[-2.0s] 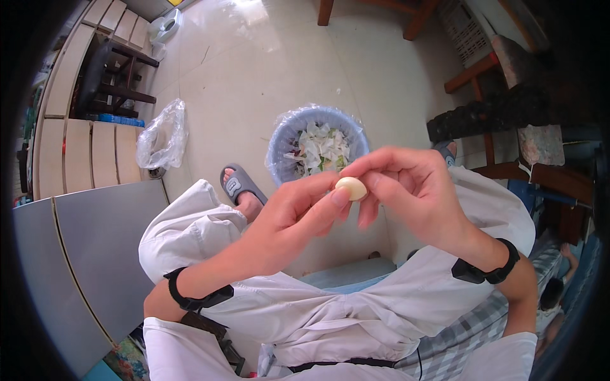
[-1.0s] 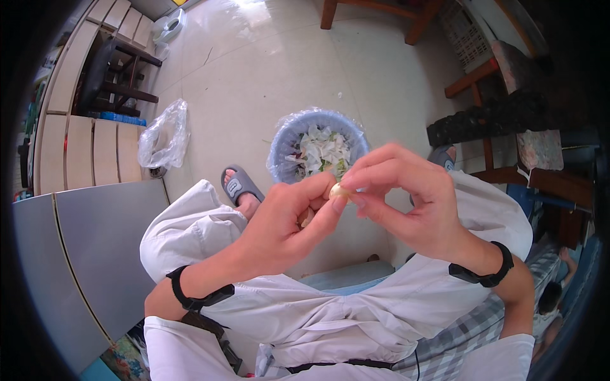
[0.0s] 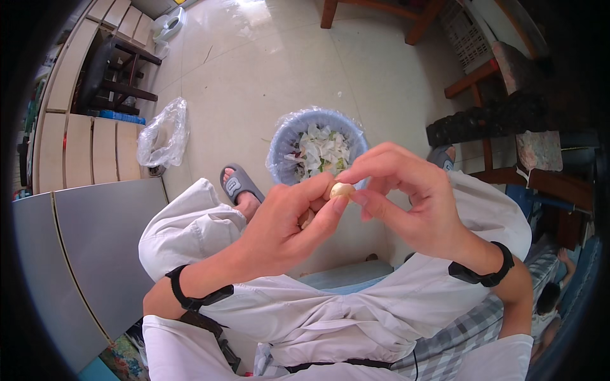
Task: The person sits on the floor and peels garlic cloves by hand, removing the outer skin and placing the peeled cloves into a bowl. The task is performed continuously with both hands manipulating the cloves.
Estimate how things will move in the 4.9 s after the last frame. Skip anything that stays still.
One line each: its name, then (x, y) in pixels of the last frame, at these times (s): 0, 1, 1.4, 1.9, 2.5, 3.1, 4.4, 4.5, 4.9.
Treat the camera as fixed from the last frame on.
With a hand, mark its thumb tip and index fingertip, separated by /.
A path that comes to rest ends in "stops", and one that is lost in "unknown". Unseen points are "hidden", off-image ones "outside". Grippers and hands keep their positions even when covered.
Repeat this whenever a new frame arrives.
peeled pale yellow garlic clove: (342, 192) (345, 200) (345, 201) (343, 204) (336, 206) (345, 192) (348, 202) stops
left hand: (339, 201)/(329, 213) (331, 199)/(336, 221) (333, 202)/(333, 222) (334, 205)/(334, 224) (327, 211)/(323, 228) (332, 185)/(338, 216) (334, 184)/(336, 222) (334, 185)/(335, 223) (335, 186)/(325, 223)
right hand: (363, 199)/(350, 186) (356, 208)/(354, 191) (358, 210)/(352, 192) (359, 212)/(351, 195) (352, 214)/(344, 197) (360, 197)/(348, 178) (359, 218)/(361, 191) (360, 222)/(363, 194) (360, 216)/(362, 192)

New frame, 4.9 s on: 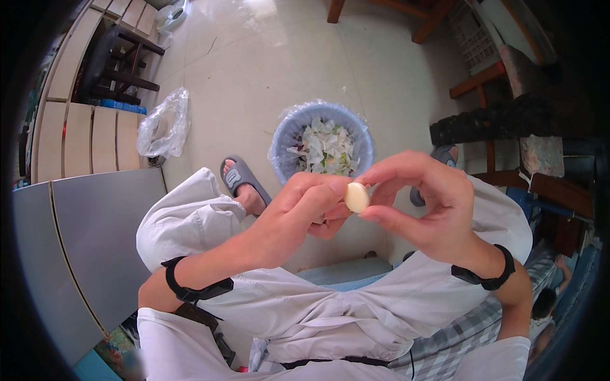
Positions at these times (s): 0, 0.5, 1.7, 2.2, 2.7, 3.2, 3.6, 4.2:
peeled pale yellow garlic clove: (356, 197) (355, 201) (356, 191) (355, 184) (356, 188) (357, 190) (358, 200) (360, 202)
left hand: (344, 179)/(331, 217) (349, 171)/(325, 218) (342, 169)/(337, 220) (341, 167)/(349, 219) (341, 171)/(353, 225) (341, 172)/(354, 230) (342, 175)/(330, 236) (343, 173)/(319, 232)
right hand: (367, 211)/(371, 186) (370, 210)/(370, 182) (379, 166)/(369, 152) (371, 193)/(363, 173) (373, 193)/(370, 178) (374, 195)/(372, 176) (368, 210)/(371, 186) (365, 218)/(375, 193)

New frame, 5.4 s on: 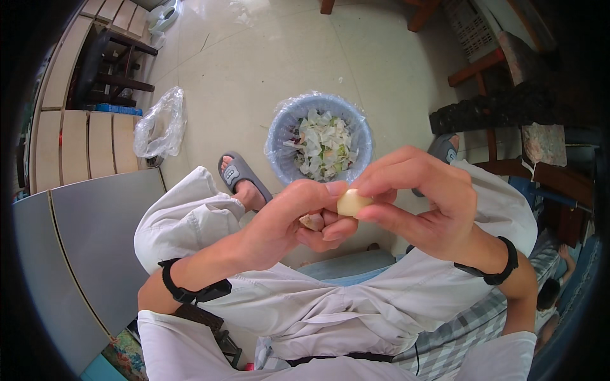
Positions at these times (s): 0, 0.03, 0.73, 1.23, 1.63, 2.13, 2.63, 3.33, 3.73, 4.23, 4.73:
peeled pale yellow garlic clove: (353, 203) (353, 203) (349, 203) (356, 189) (360, 192) (362, 196) (361, 190) (356, 178) (357, 179) stops
left hand: (337, 173)/(309, 231) (337, 174)/(310, 231) (337, 176)/(313, 230) (344, 180)/(358, 219) (346, 191)/(374, 220) (344, 191)/(367, 236) (351, 190)/(370, 216) (352, 184)/(369, 191) (352, 187)/(367, 203) (353, 192)/(368, 204) (349, 204)/(364, 176)
right hand: (360, 217)/(371, 190) (361, 217)/(371, 190) (360, 212)/(367, 189) (371, 193)/(370, 177) (378, 198)/(381, 185) (374, 201)/(379, 183) (376, 191)/(372, 171) (380, 174)/(359, 162) (380, 171)/(362, 161) (378, 183)/(362, 168) (380, 176)/(360, 167)

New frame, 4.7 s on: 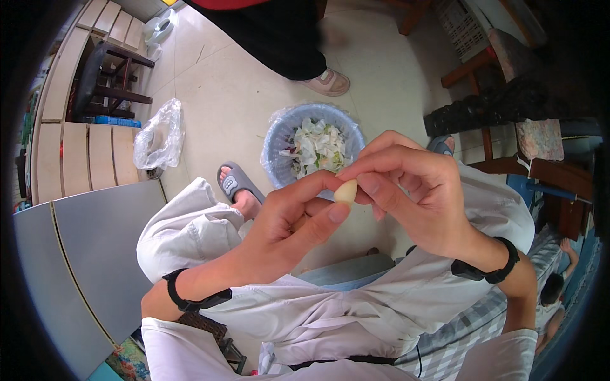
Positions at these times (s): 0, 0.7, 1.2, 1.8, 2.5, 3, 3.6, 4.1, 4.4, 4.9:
peeled pale yellow garlic clove: (346, 191) (345, 180) (346, 185) (341, 186) (343, 179) (343, 179) (345, 198) (343, 194) (342, 186) (331, 191)
left hand: (337, 211)/(353, 184) (339, 200)/(343, 175) (338, 204)/(349, 170) (334, 205)/(345, 169) (330, 190)/(346, 174) (330, 190)/(346, 173) (324, 195)/(361, 194) (322, 188)/(358, 192) (326, 181)/(355, 186) (322, 188)/(339, 196)
right hand: (366, 183)/(345, 175) (362, 183)/(350, 164) (375, 169)/(375, 171) (356, 198)/(351, 181) (372, 181)/(358, 168) (363, 192)/(357, 172) (359, 212)/(357, 196) (361, 208)/(371, 186) (378, 146)/(366, 125) (350, 208)/(345, 189)

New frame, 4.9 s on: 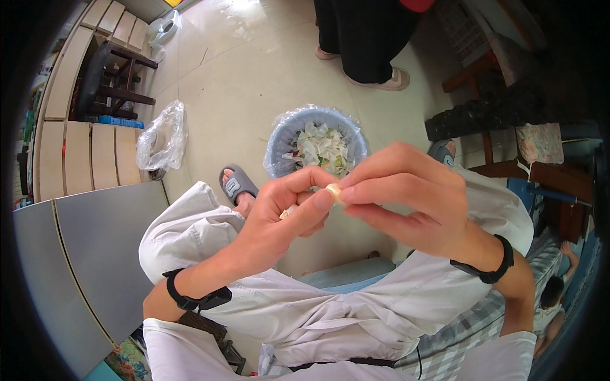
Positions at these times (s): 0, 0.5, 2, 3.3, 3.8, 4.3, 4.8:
peeled pale yellow garlic clove: (335, 193) (344, 210) (344, 185) (348, 207) (348, 206) (348, 201) (351, 201)
left hand: (327, 191)/(342, 199) (328, 202)/(342, 217) (330, 194)/(341, 181) (334, 201)/(366, 186) (333, 200)/(365, 184) (330, 200)/(362, 175) (337, 206)/(356, 173)
right hand: (353, 210)/(349, 192) (352, 230)/(366, 210) (372, 183)/(351, 172) (367, 226)/(364, 215) (366, 226)/(366, 215) (362, 217)/(370, 204) (365, 211)/(371, 188)

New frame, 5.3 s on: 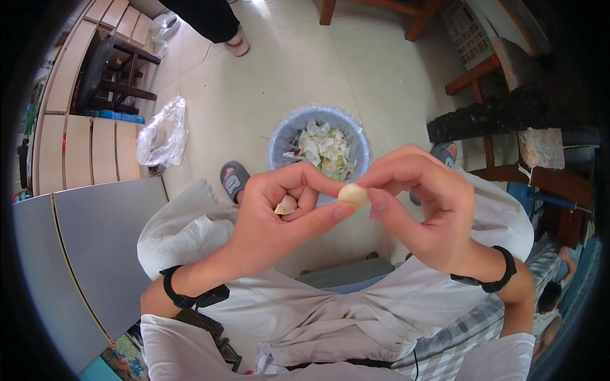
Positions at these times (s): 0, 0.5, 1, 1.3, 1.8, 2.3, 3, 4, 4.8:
peeled pale yellow garlic clove: (353, 195) (350, 197) (351, 192) (351, 196) (351, 201) (351, 195) (354, 197) (353, 202) (355, 223)
left hand: (343, 210)/(342, 195) (341, 211)/(339, 198) (342, 205)/(340, 193) (340, 213)/(339, 192) (338, 215)/(331, 191) (340, 204)/(337, 185) (341, 206)/(345, 191) (341, 209)/(345, 197) (344, 229)/(359, 201)
right hand: (374, 203)/(368, 182) (371, 200)/(367, 189) (378, 181)/(368, 166) (366, 206)/(359, 183) (363, 214)/(356, 186) (361, 220)/(361, 178) (362, 222)/(364, 179) (363, 224)/(373, 192) (355, 247)/(371, 222)

